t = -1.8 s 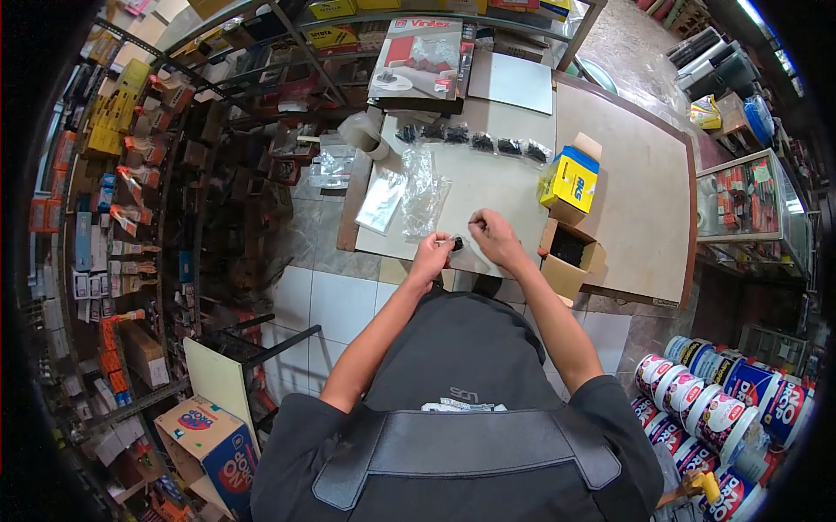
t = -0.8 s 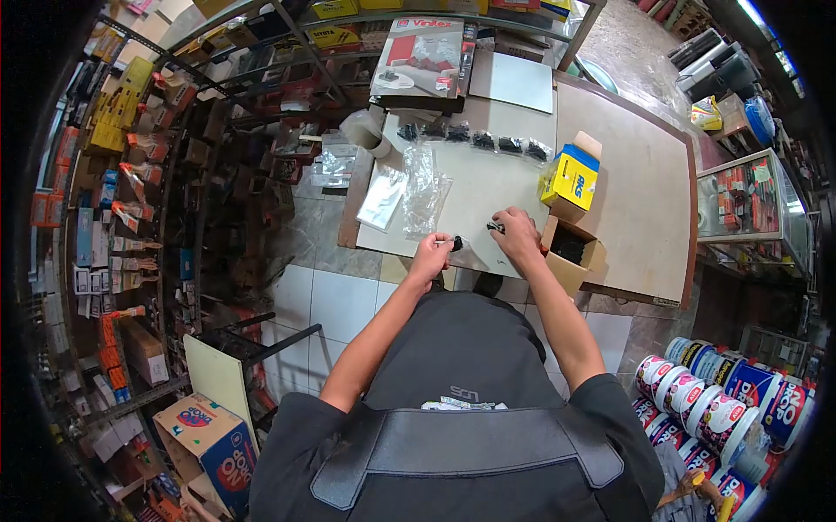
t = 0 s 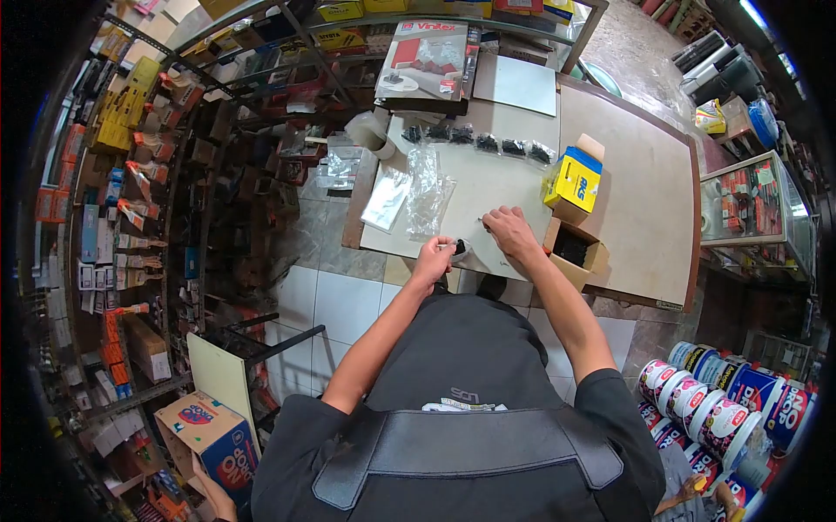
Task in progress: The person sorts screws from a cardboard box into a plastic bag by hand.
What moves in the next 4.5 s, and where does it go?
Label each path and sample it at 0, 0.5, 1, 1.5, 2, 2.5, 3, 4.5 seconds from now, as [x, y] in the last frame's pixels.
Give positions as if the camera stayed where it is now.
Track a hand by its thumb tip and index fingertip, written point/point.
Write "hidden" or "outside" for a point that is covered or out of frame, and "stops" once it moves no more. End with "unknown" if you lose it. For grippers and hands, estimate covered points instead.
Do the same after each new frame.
bunch of loose black screws: [486, 224] [492, 227] [500, 231] [510, 236] [510, 236] [510, 236] hidden [504, 229]
right hand: [493, 229]/[490, 225] [497, 219]/[498, 206] [499, 217]/[496, 210] [470, 226]/[467, 219] [465, 236]/[464, 224] [510, 217]/[505, 212] [484, 218]/[485, 210] [515, 228]/[513, 221]

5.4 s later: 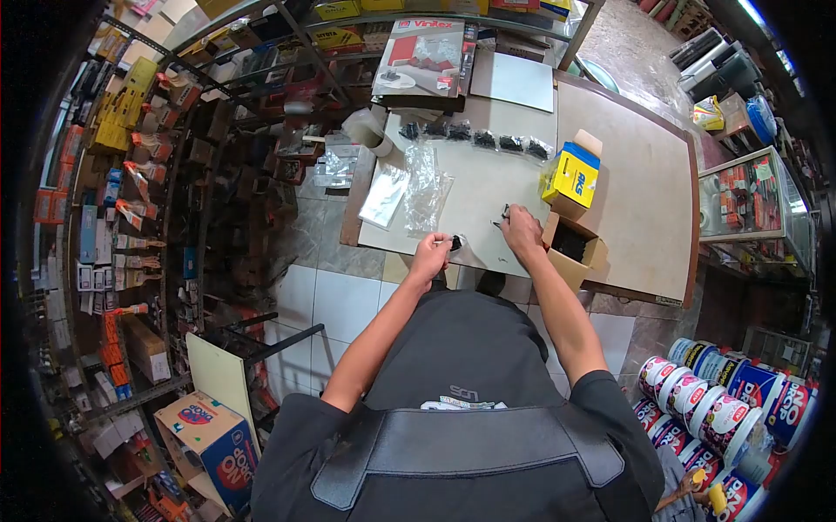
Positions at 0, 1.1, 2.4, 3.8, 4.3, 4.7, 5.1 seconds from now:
small clear plastic bag of black screws: [456, 244] [456, 246] [451, 242] [459, 223] stops
left hand: [451, 240]/[450, 239] [450, 244]/[450, 243] [450, 234]/[450, 234] [453, 214]/[452, 215] [454, 216]/[454, 218] [454, 220]/[455, 219] [449, 221]/[448, 223]
right hand: [505, 222]/[511, 214] [500, 217]/[504, 203] [456, 235]/[458, 227] [498, 215]/[501, 208] [472, 216]/[473, 208] [464, 224]/[465, 213] [507, 215]/[507, 201]

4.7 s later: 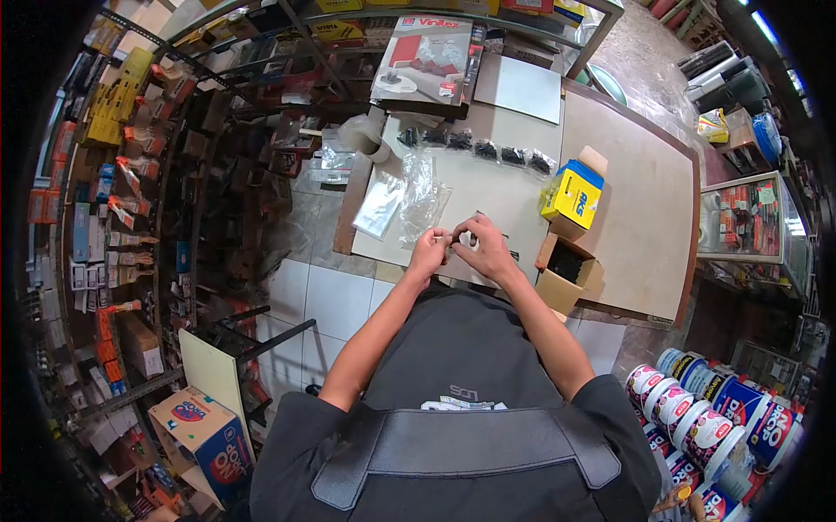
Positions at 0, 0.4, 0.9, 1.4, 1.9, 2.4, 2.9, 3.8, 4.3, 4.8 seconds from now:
small clear plastic bag of black screws: [452, 243] [450, 243] [451, 244] [451, 245] [446, 249] [450, 251] [449, 253] [449, 252] [440, 249] [435, 250]
bunch of loose black screws: [511, 249] [504, 226] [509, 240] [514, 258] [514, 258] [512, 254] [510, 254] [452, 249] hidden hidden
left hand: [450, 237]/[451, 234] [445, 238]/[444, 238] [444, 241]/[445, 238] [445, 242]/[446, 241] [447, 245]/[446, 243] [444, 249]/[443, 247] [445, 251]/[445, 249] [445, 248]/[445, 246] [433, 246]/[433, 244] [428, 250]/[429, 248]
right hand: [460, 245]/[461, 233] [504, 232]/[505, 218] [499, 222]/[501, 213] [466, 238]/[466, 230] [455, 249]/[453, 240] [519, 260]/[516, 247] [508, 255]/[513, 250] [456, 251]/[457, 242] [477, 216]/[481, 209] [460, 203]/[467, 199]

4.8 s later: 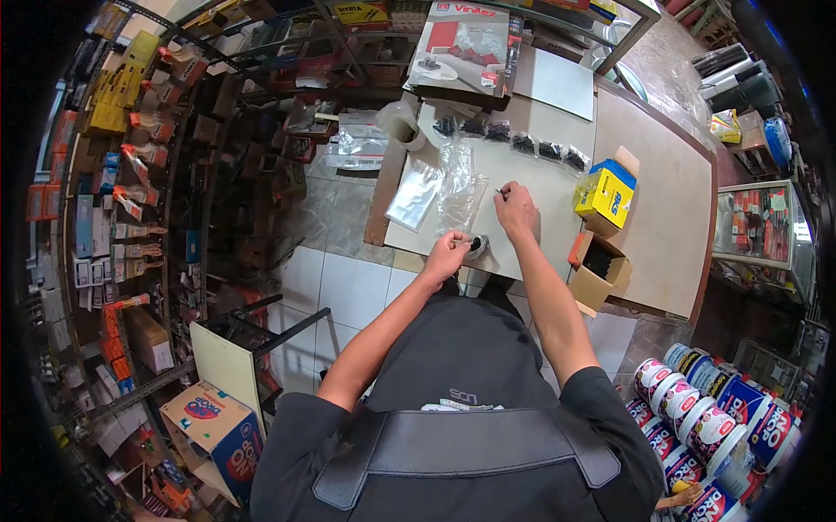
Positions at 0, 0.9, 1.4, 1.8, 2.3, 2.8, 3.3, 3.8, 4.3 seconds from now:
small clear plastic bag of black screws: [475, 244] [492, 248] [509, 256] [521, 262] [540, 263] [551, 263] [531, 259] [524, 257] [514, 256]
yellow and blue carton: [606, 194] [606, 194] [606, 194] [606, 194] [606, 194] [606, 194] [611, 190] [616, 196] [632, 210]
left hand: [469, 244]/[469, 241] [488, 246]/[487, 244] unknown
right hand: [500, 196]/[506, 192] [516, 247]/[518, 235] [618, 250]/[615, 250] [594, 261]/[601, 251] [600, 259]/[602, 257] [588, 269]/[589, 258] [593, 204]/[627, 183] [605, 214]/[628, 184] [620, 226]/[643, 198]

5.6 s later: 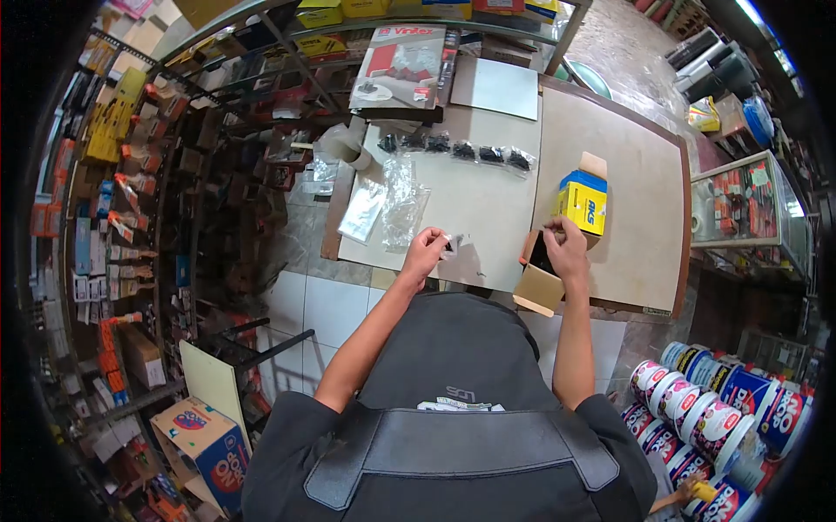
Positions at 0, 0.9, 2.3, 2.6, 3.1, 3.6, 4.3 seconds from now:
small clear plastic bag of black screws: [448, 245] [467, 245] [466, 253] [466, 255] [470, 257] [488, 250] [477, 246]
left hand: [447, 236]/[447, 238] [459, 243]/[465, 236] [455, 246]/[455, 238] [456, 257]/[458, 248] [459, 255]/[460, 247] [468, 261]/[468, 223] [470, 261]/[477, 255]
right hand: [549, 229]/[552, 223] [470, 243]/[469, 242] [468, 253]/[477, 249] [472, 255]/[479, 253] [480, 255]/[485, 251] [491, 249]/[492, 244] [503, 233]/[502, 222]

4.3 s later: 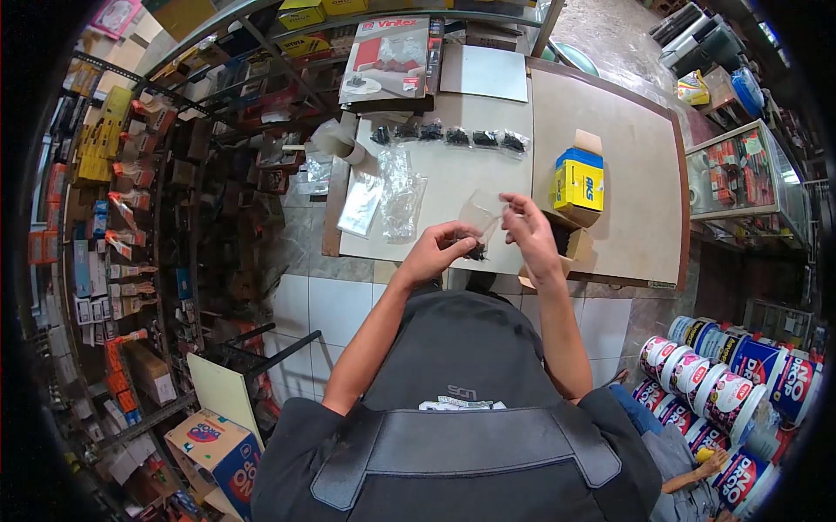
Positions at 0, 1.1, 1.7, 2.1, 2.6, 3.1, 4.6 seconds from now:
small clear plastic bag of black screws: [479, 228] [471, 238] [455, 236] [451, 234] [429, 234] [421, 240] [405, 246]
left hand: [474, 243]/[480, 237] [464, 255]/[466, 254] [446, 252]/[452, 248] [439, 253]/[447, 249] [424, 250]/[425, 239] [413, 255]/[412, 234] [392, 261]/[390, 241]
right hand: [505, 212]/[503, 202] [513, 203]/[510, 200] [483, 222]/[484, 220] [487, 211]/[484, 212] [476, 220]/[469, 226] [455, 232]/[455, 234] [439, 239]/[449, 245]

